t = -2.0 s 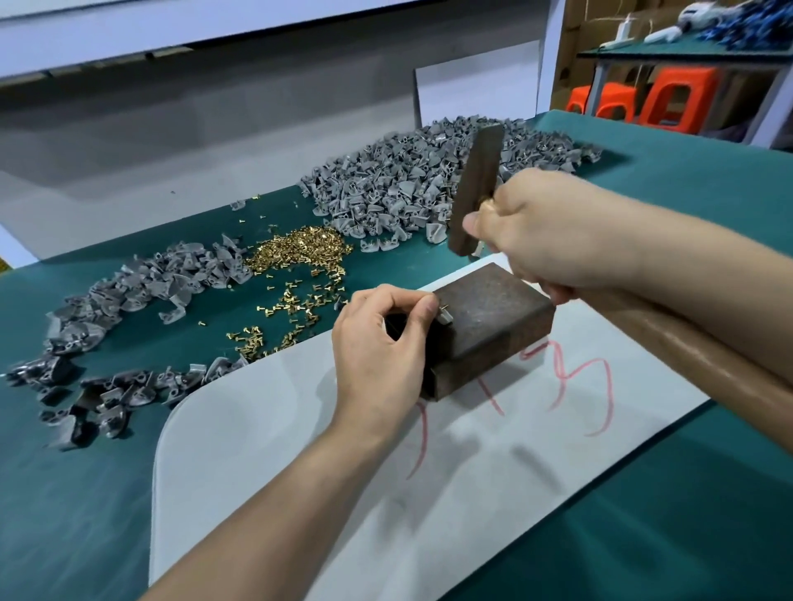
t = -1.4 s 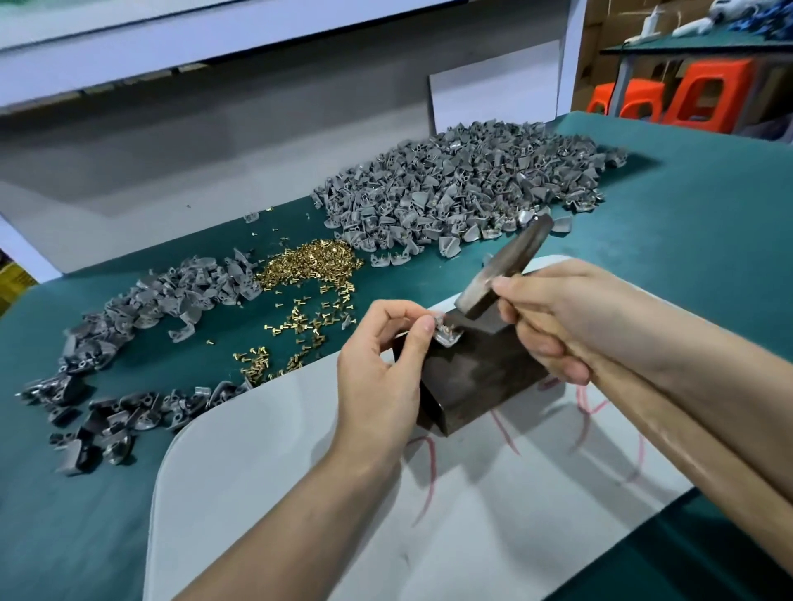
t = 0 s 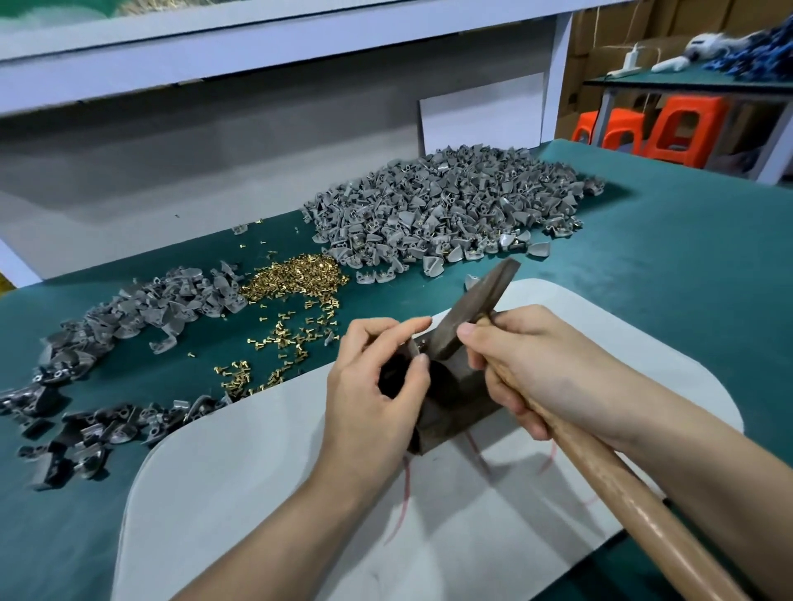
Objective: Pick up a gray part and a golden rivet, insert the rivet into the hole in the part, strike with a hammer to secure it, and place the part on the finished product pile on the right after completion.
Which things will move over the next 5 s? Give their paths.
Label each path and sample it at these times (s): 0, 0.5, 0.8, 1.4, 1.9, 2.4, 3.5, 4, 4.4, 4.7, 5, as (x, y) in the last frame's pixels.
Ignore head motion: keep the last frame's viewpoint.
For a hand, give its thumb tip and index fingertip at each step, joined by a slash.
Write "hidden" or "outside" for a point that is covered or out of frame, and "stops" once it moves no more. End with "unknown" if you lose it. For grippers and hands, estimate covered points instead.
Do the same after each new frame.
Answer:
hammer with wooden handle: (471, 309) (489, 302) (482, 294) (461, 290) (466, 284) (455, 294) (491, 283) (458, 269) (482, 274) (490, 265) (494, 277)
gray part with golden rivet: (415, 347) (413, 346) (421, 345) (431, 349) (431, 346) (429, 350) (437, 343) (439, 356) (445, 348) (450, 341) (456, 374)
left hand: (425, 354)/(435, 317) (423, 351)/(414, 341) (427, 357)/(429, 344) (437, 366)/(436, 357) (437, 365)/(438, 357) (431, 357)/(435, 352) (436, 358)/(432, 335) (433, 360)/(432, 323) (438, 361)/(442, 357) (442, 364)/(442, 340) (449, 364)/(447, 331)
right hand: (456, 322)/(477, 363) (473, 316)/(495, 358) (466, 311)/(491, 352) (451, 313)/(478, 345) (453, 302)/(482, 335) (457, 288)/(473, 330) (478, 303)/(493, 350) (448, 286)/(475, 329) (467, 288)/(484, 335) (471, 273)/(473, 319) (473, 290)/(480, 335)

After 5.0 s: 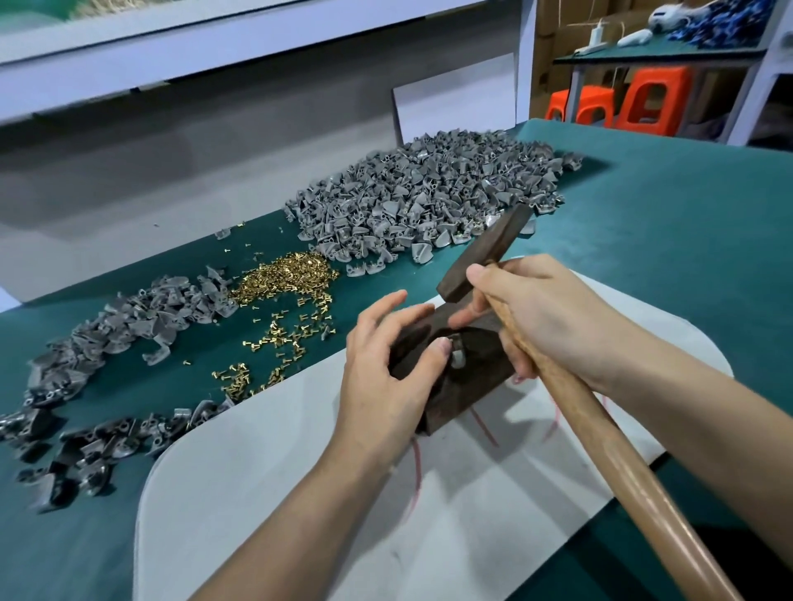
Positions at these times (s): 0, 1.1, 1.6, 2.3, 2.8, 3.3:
hammer with wooden handle: (484, 253) (472, 263) (461, 266) (444, 270) (458, 240) (472, 209)
gray part with golden rivet: (456, 352) (446, 341) (448, 343) (452, 338) (446, 345) (447, 337)
left hand: (449, 342)/(443, 310) (434, 345)/(438, 345) (436, 344)/(440, 351) stops
right hand: (465, 268)/(476, 312) (458, 278)/(494, 318) unknown

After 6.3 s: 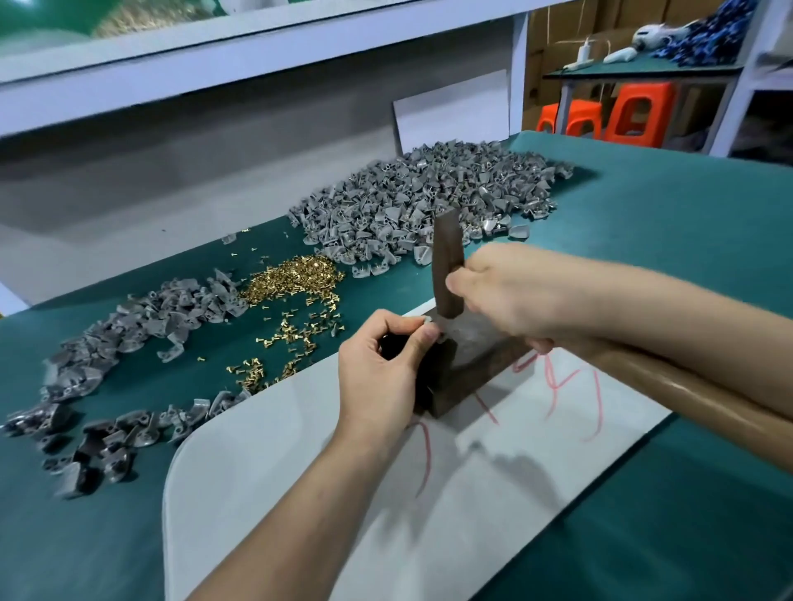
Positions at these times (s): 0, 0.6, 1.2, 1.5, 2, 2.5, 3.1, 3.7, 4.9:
hammer with wooden handle: (447, 263) (486, 252) (518, 260) stops
gray part with golden rivet: (434, 327) (434, 333) (431, 329) (430, 324) (429, 324) (431, 324) (427, 328) (433, 322) (424, 307)
left hand: (434, 327)/(430, 335) (431, 328)/(428, 337) (430, 327)/(429, 330) (435, 328)/(434, 324) (434, 328)/(434, 326) (433, 326)/(427, 294) (426, 323)/(434, 318) (447, 332)/(442, 296) (437, 319)/(417, 289)
right hand: (448, 269)/(473, 309) (497, 266)/(514, 275) (427, 320)/(416, 322) (431, 312)/(428, 316) (431, 333)/(432, 329) (430, 316)/(422, 307) (418, 315)/(421, 316) (436, 318)/(439, 319) (429, 310)/(436, 309)

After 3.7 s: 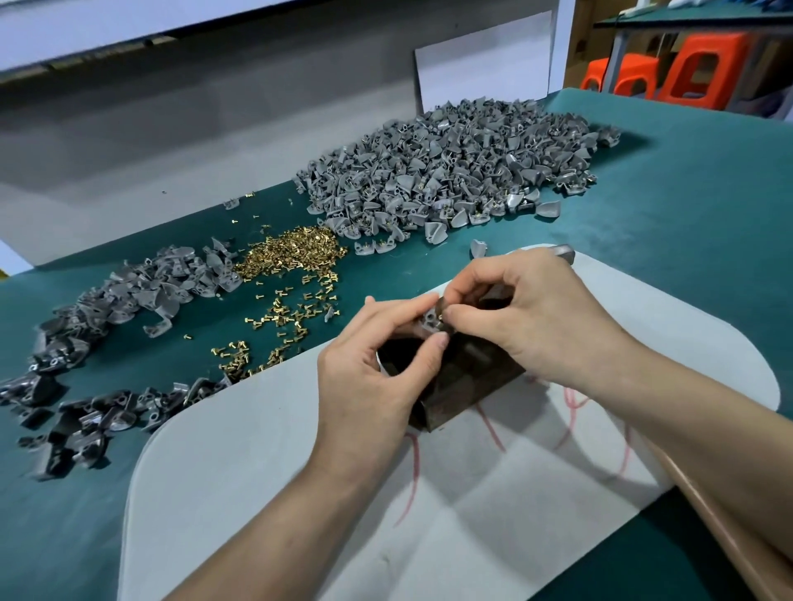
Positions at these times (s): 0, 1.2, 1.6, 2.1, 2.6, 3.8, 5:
gray part with golden rivet: (434, 320) (421, 305) (425, 304) (424, 304) (427, 300) (431, 305) (423, 299)
left hand: (449, 334)/(446, 290) (436, 321)/(414, 283) (438, 322)/(416, 284) (439, 325)/(415, 290) (440, 322)/(419, 286) (444, 326)/(428, 293) (431, 317)/(415, 280)
right hand: (438, 314)/(442, 317) (429, 306)/(436, 308) stops

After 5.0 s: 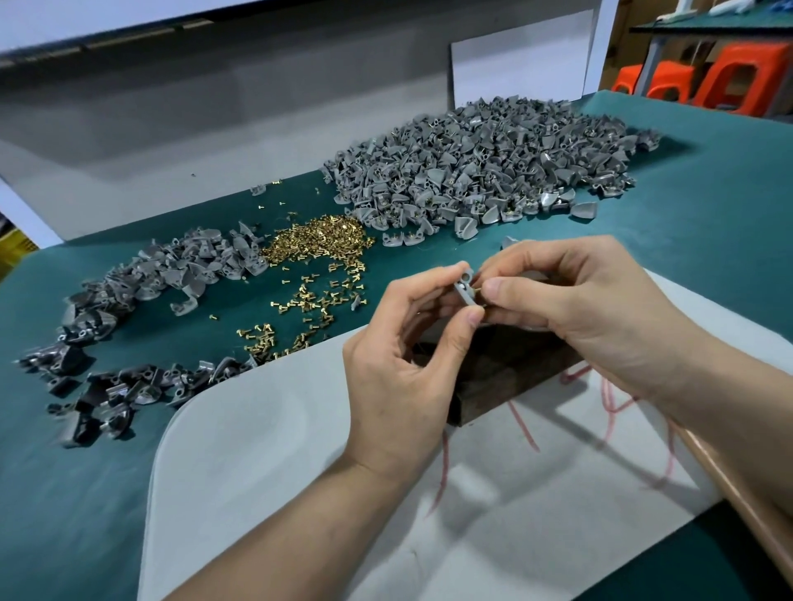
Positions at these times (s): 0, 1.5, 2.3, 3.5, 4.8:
hammer with wooden handle: (737, 496) (618, 213) (552, 267) (542, 219) (508, 255)
gray part with golden rivet: (467, 289) (468, 318) (471, 322) (481, 324) (478, 323)
left hand: (474, 307)/(460, 269) (456, 320)/(465, 305) (457, 325)/(462, 321) (465, 330)/(471, 327) (465, 323)/(473, 319)
right hand: (482, 290)/(479, 296) (628, 246)/(655, 277) (557, 277)/(591, 309) (537, 233)/(577, 271) (505, 266)/(549, 304)

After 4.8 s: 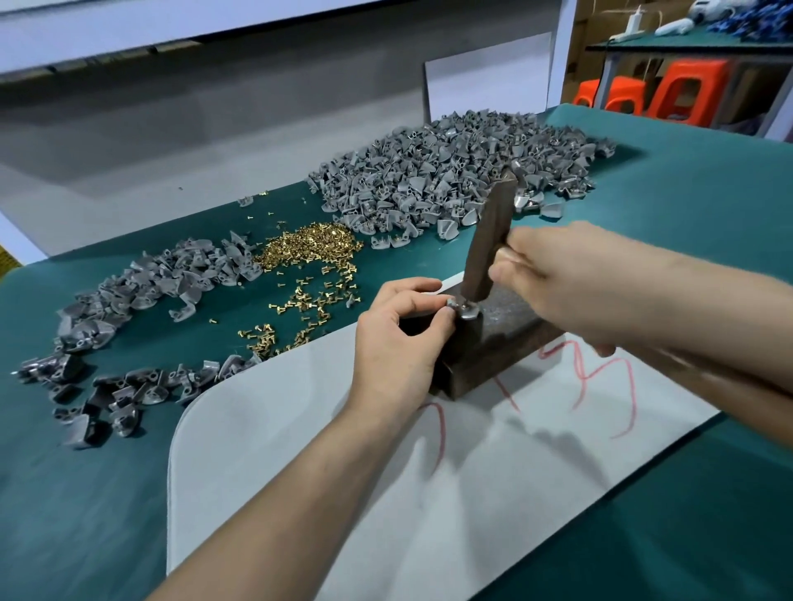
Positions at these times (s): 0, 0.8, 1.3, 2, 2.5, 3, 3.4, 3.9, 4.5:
hammer with wooden handle: (488, 240) (475, 243) (515, 164) (547, 246) (545, 254) stops
gray part with golden rivet: (465, 307) (466, 306) (469, 302) (482, 268) hidden hidden hidden hidden hidden
small gray part: hidden hidden hidden hidden hidden hidden hidden (267, 326) (296, 290)
left hand: (453, 308)/(460, 303) (453, 308)/(459, 309) (455, 309)/(459, 309) (467, 267)/(476, 275) (318, 296)/(303, 297) (307, 293)/(312, 292) (245, 349)/(255, 349) (269, 313)/(270, 313) (300, 269)/(310, 269)
right hand: (486, 253)/(524, 282) (478, 249)/(519, 271) (508, 172)/(524, 210) (530, 256)/(538, 286) (541, 245)/(564, 256) (542, 251)/(562, 254) (537, 252)/(562, 255) (536, 255)/(559, 255) (538, 250)/(563, 247)

